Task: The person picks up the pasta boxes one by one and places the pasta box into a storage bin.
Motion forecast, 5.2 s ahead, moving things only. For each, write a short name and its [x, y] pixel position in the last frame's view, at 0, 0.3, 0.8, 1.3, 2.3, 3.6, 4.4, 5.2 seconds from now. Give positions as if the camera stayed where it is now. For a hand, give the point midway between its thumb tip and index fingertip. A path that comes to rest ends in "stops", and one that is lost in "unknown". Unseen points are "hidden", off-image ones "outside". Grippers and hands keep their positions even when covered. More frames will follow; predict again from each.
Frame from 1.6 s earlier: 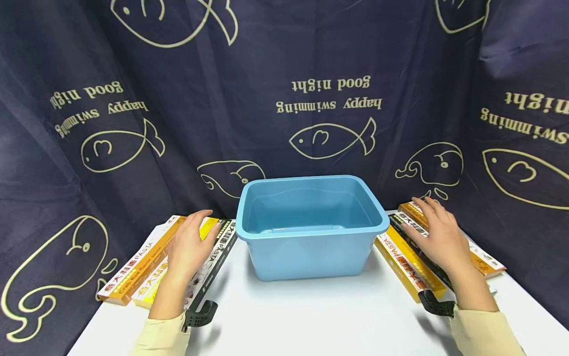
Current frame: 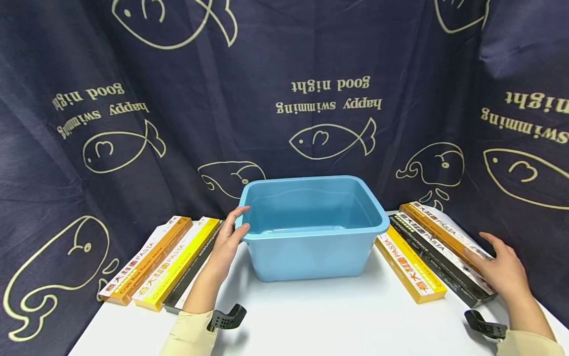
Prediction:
orange and white pasta box: [446, 231] [446, 231] [447, 233] [446, 234] [449, 231] [453, 212] [433, 187] [401, 181]
right hand: [482, 241] [485, 248] [493, 258] [493, 265] [493, 248] [506, 228] [497, 204] [470, 187]

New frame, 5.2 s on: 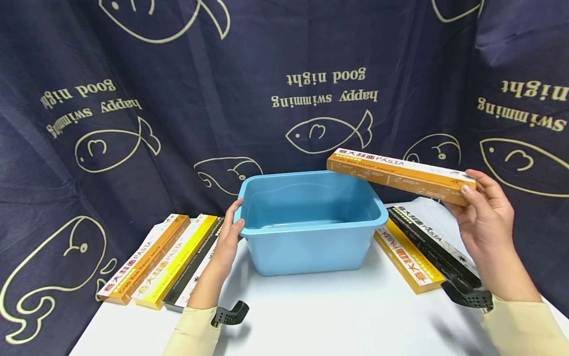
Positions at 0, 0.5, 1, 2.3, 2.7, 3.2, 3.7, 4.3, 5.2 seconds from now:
orange and white pasta box: [399, 175] [378, 180] [365, 187] [331, 208] [328, 208] [330, 213] [329, 213] [320, 216] [318, 217]
right hand: [466, 178] [443, 177] [427, 178] [378, 188] [371, 188] [361, 192] [352, 194] [340, 204] [342, 206]

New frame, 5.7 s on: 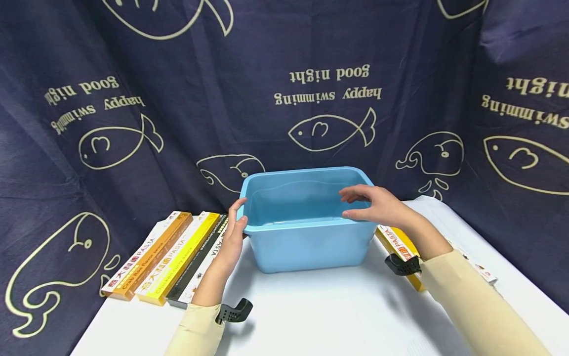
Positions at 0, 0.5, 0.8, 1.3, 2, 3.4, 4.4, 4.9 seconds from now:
right hand: [343, 205] [347, 199] [353, 193] [368, 193] [391, 200] [426, 227] [449, 239] [457, 247]

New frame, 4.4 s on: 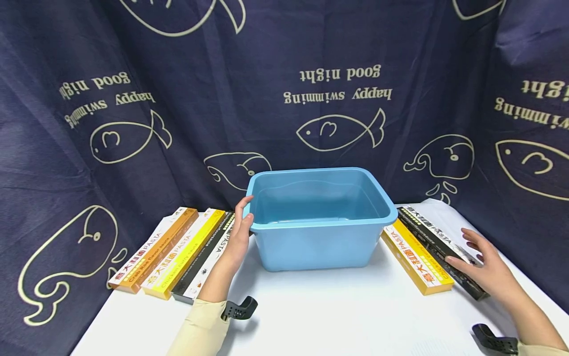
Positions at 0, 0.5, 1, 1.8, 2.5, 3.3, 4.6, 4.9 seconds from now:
black and white pasta box: [441, 246] [441, 246] [441, 246] [443, 247] [445, 247] [451, 243] [457, 235] [457, 234]
right hand: [457, 243] [465, 251] [468, 257] [469, 265] [471, 271] [487, 259] [488, 247] [490, 245]

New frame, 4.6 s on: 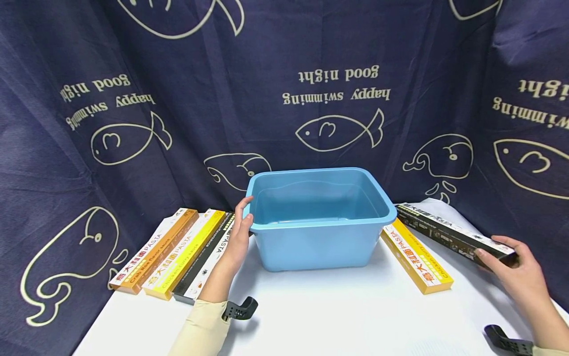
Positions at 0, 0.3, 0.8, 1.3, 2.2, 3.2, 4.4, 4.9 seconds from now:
black and white pasta box: [452, 233] [452, 232] [453, 229] [455, 227] [455, 223] [461, 199] [401, 177] [375, 181]
right hand: [487, 246] [489, 244] [494, 241] [498, 236] [501, 228] [525, 209] [463, 181] [428, 176]

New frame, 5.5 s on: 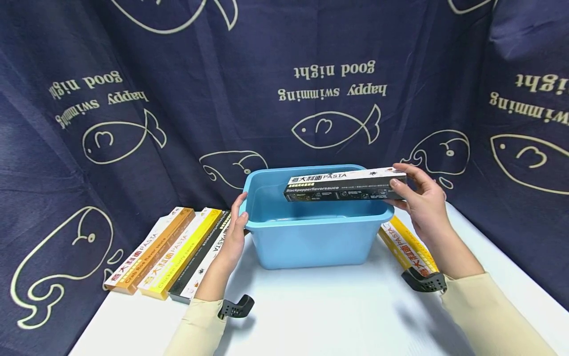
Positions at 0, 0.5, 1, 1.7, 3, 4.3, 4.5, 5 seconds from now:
black and white pasta box: [346, 185] [333, 191] [325, 196] [324, 201] [310, 203] [309, 217] stops
right hand: [393, 173] [374, 174] [359, 175] [351, 181] [342, 187] [342, 187] [343, 183] [348, 180]

